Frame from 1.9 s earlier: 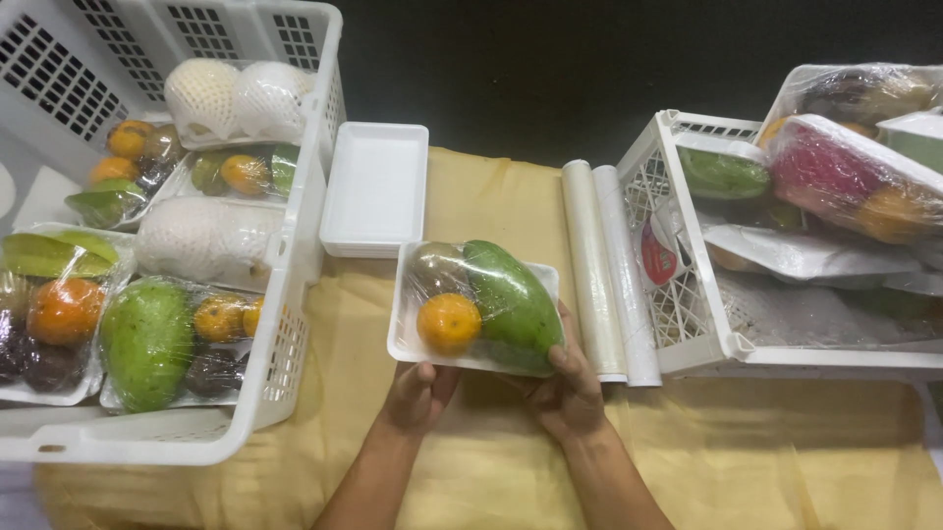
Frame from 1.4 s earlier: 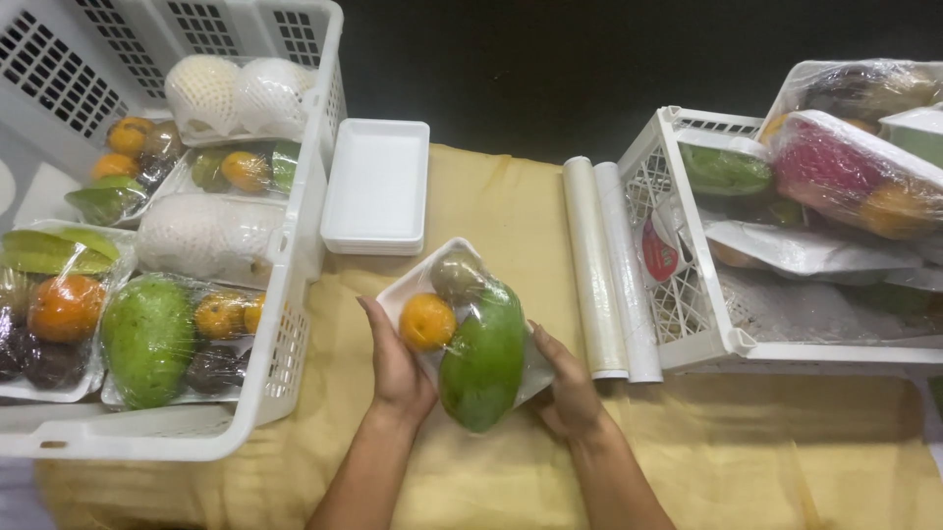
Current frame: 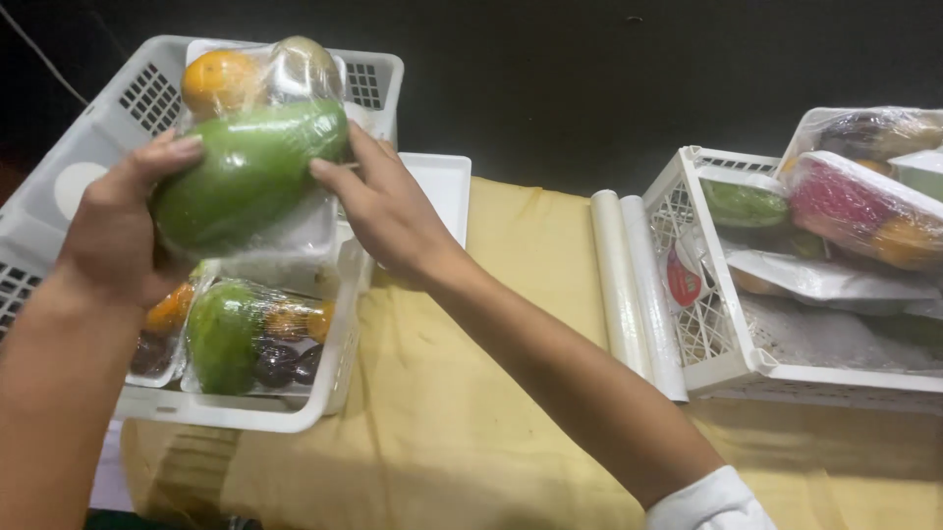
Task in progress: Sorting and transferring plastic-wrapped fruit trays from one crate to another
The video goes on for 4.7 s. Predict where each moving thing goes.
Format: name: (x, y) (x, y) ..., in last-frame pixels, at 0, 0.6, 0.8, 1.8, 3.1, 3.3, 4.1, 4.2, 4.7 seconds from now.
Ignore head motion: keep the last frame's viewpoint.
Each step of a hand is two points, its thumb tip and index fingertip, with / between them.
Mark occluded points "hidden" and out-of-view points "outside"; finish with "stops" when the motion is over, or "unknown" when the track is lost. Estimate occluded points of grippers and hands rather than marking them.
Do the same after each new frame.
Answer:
wrapped tray with green mango, orange and kiwi: (262, 152) (287, 200) (294, 207) (309, 207) stops
wrapped tray with red apple, oranges and dark fruit: (866, 213) (866, 213) (866, 213) (866, 213) (920, 216) (927, 217) outside outside (580, 278)
left hand: (191, 148)/(239, 116) (281, 175)/(295, 171) (285, 185)/(277, 173) (302, 166)/(272, 172) (871, 150)/(824, 172) (885, 156)/(834, 167) outside (917, 190)/(875, 81) (527, 246)/(533, 238)
right hand: (321, 158)/(307, 112) (262, 195)/(312, 159) (259, 202)/(312, 168) (355, 192)/(355, 163) (897, 261)/outside (907, 244)/outside outside outside (664, 259)/(645, 247)

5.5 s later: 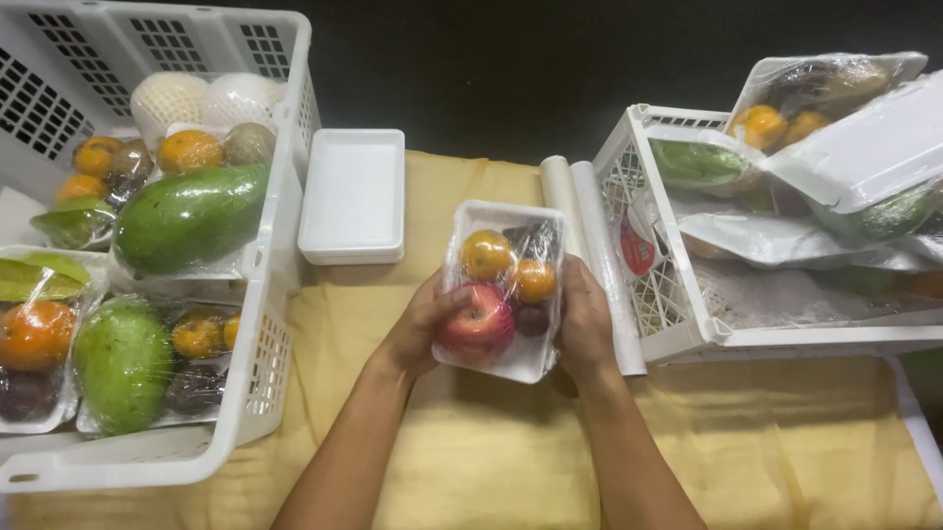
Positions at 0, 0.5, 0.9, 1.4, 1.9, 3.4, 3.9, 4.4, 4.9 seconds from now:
wrapped tray with red apple, oranges and dark fruit: (501, 290) (486, 280) (486, 283) (488, 283) (491, 288) (485, 282) (498, 305) (503, 312) (493, 296)
left hand: (478, 287)/(493, 258) (471, 298)/(476, 253) (472, 304)/(477, 254) (475, 308)/(477, 261) (468, 314)/(484, 257) (457, 308)/(488, 265) (462, 314)/(492, 270) (469, 320)/(498, 275) (466, 308)/(493, 266)
right hand: (563, 259)/(530, 262) (557, 283)/(551, 287) (569, 277)/(564, 283) (575, 268)/(558, 296) (570, 264)/(553, 288) (518, 302)/(540, 264) (556, 275)/(526, 283) (555, 275)/(526, 271) (513, 316)/(535, 263)

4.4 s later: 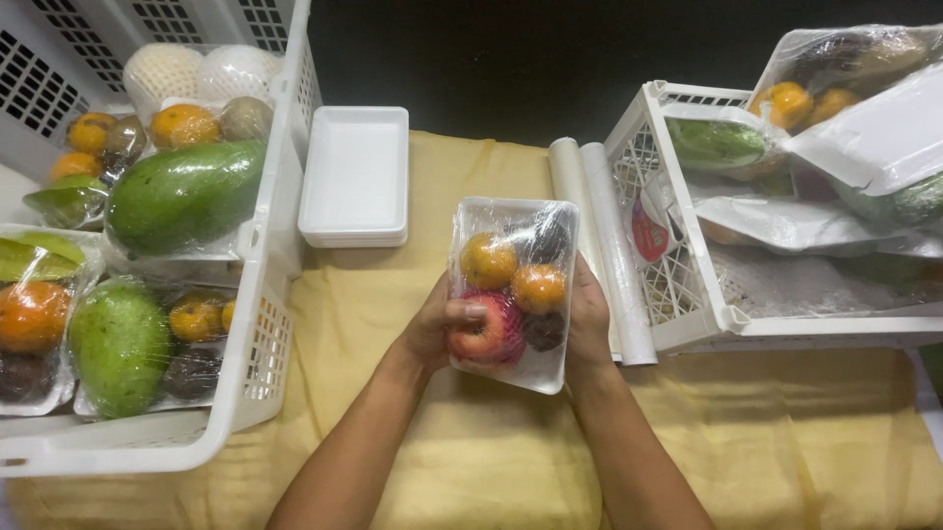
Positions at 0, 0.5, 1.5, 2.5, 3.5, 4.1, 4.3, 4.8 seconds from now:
wrapped tray with red apple, oranges and dark fruit: (511, 293) (501, 276) (448, 235) (512, 313) (482, 261) (470, 253) (471, 252) (478, 259)
left hand: (476, 301)/(507, 255) (472, 288)/(501, 244) (431, 263)/(412, 215) (486, 333)/(510, 264) (473, 274)/(462, 221) (470, 265)/(452, 217) (466, 262)/(449, 210) (474, 275)/(456, 215)
right hand: (567, 255)/(536, 251) (522, 298)/(546, 242) (542, 271)/(512, 258) (625, 238)/(567, 232) (572, 252)/(558, 286) (533, 267)/(538, 290) (546, 264)/(550, 291) (551, 265)/(548, 277)

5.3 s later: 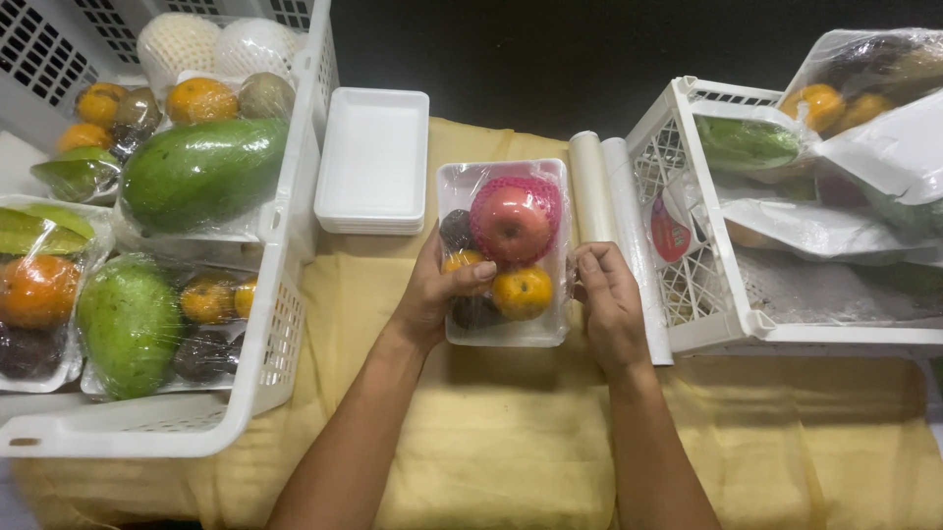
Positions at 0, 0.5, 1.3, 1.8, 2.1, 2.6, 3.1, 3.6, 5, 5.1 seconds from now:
wrapped tray with red apple, oranges and dark fruit: (502, 253) (513, 265) (518, 276) (532, 280) (536, 281) (527, 277) (528, 274) (528, 287) (498, 246) (512, 264)
left hand: (495, 266)/(487, 211) (504, 280)/(498, 217) (512, 299)/(501, 237) (527, 311)/(516, 235) (523, 310)/(517, 236) (522, 309)/(511, 231) (524, 302)/(510, 231) (517, 306)/(515, 243) (474, 240)/(484, 208) (503, 258)/(511, 221)
right hand: (587, 257)/(572, 262) (591, 256)/(590, 269) (661, 233)/(652, 244) (616, 243)/(607, 263) (636, 242)/(618, 259) (623, 239)/(595, 257) (617, 250)/(593, 283) (601, 247)/(563, 253) (568, 272)/(562, 237) (607, 258)/(591, 228)

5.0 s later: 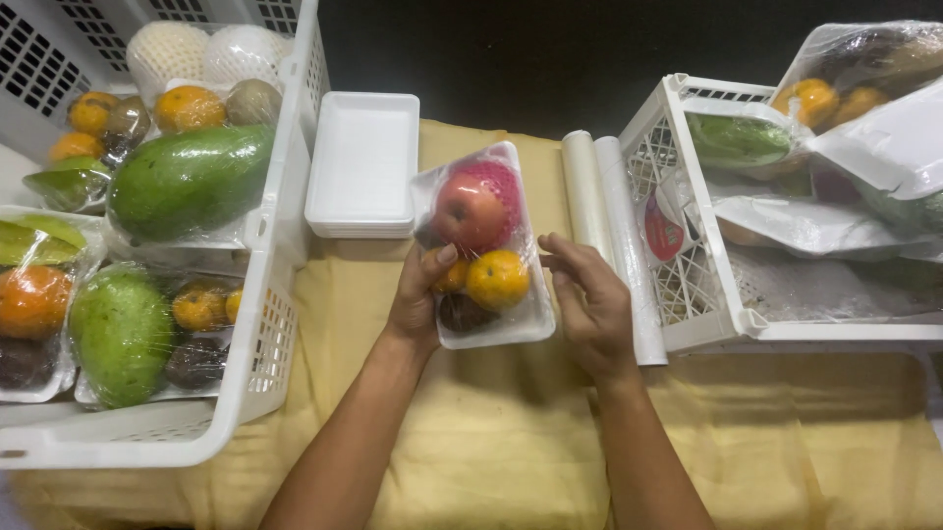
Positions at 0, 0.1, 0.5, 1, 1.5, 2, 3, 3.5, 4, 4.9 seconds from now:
wrapped tray with red apple, oranges and dark fruit: (483, 247) (497, 265) (534, 305) (514, 283) (474, 244) (487, 242) (15, 296) (114, 341) (131, 343) (121, 348)
left hand: (458, 241)/(469, 209) (487, 260)/(496, 221) (525, 322)/(524, 260) (501, 286)/(500, 244) (460, 238)/(443, 201) (425, 226)/(445, 191) outside outside/(11, 352) (42, 328)/(31, 370) (694, 393)/(688, 351)
right hand: (555, 272)/(549, 237) (594, 257)/(578, 227) (618, 251)/(596, 262) (549, 266)/(543, 246) (563, 268)/(507, 247) (555, 282)/(559, 227) outside/(54, 283) (77, 366)/(155, 317) (126, 344)/(151, 305) outside

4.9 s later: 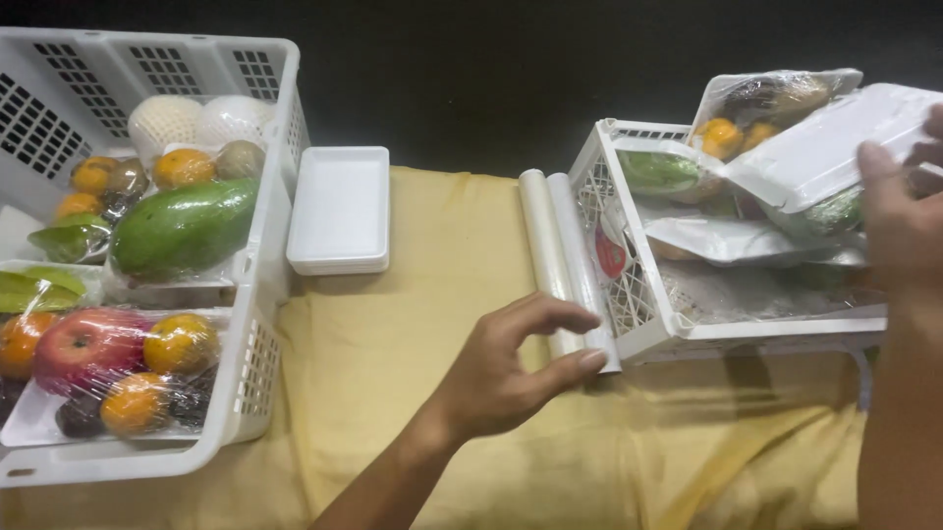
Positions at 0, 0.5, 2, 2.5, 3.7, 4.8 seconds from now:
wrapped tray with green mango and two oranges: (840, 159) (850, 159) (511, 268) (434, 282) (526, 280) (490, 286)
left hand: (598, 360)/(596, 330) (813, 197)/(761, 171) (429, 216)/(499, 256) (425, 287)/(423, 244) (467, 303)/(476, 314) (442, 288)/(474, 270)
right hand: (871, 142)/(925, 116) (915, 112)/(907, 139) (515, 361)/(499, 348) (531, 295)/(522, 256) (565, 296)/(523, 281) (498, 301)/(503, 283)

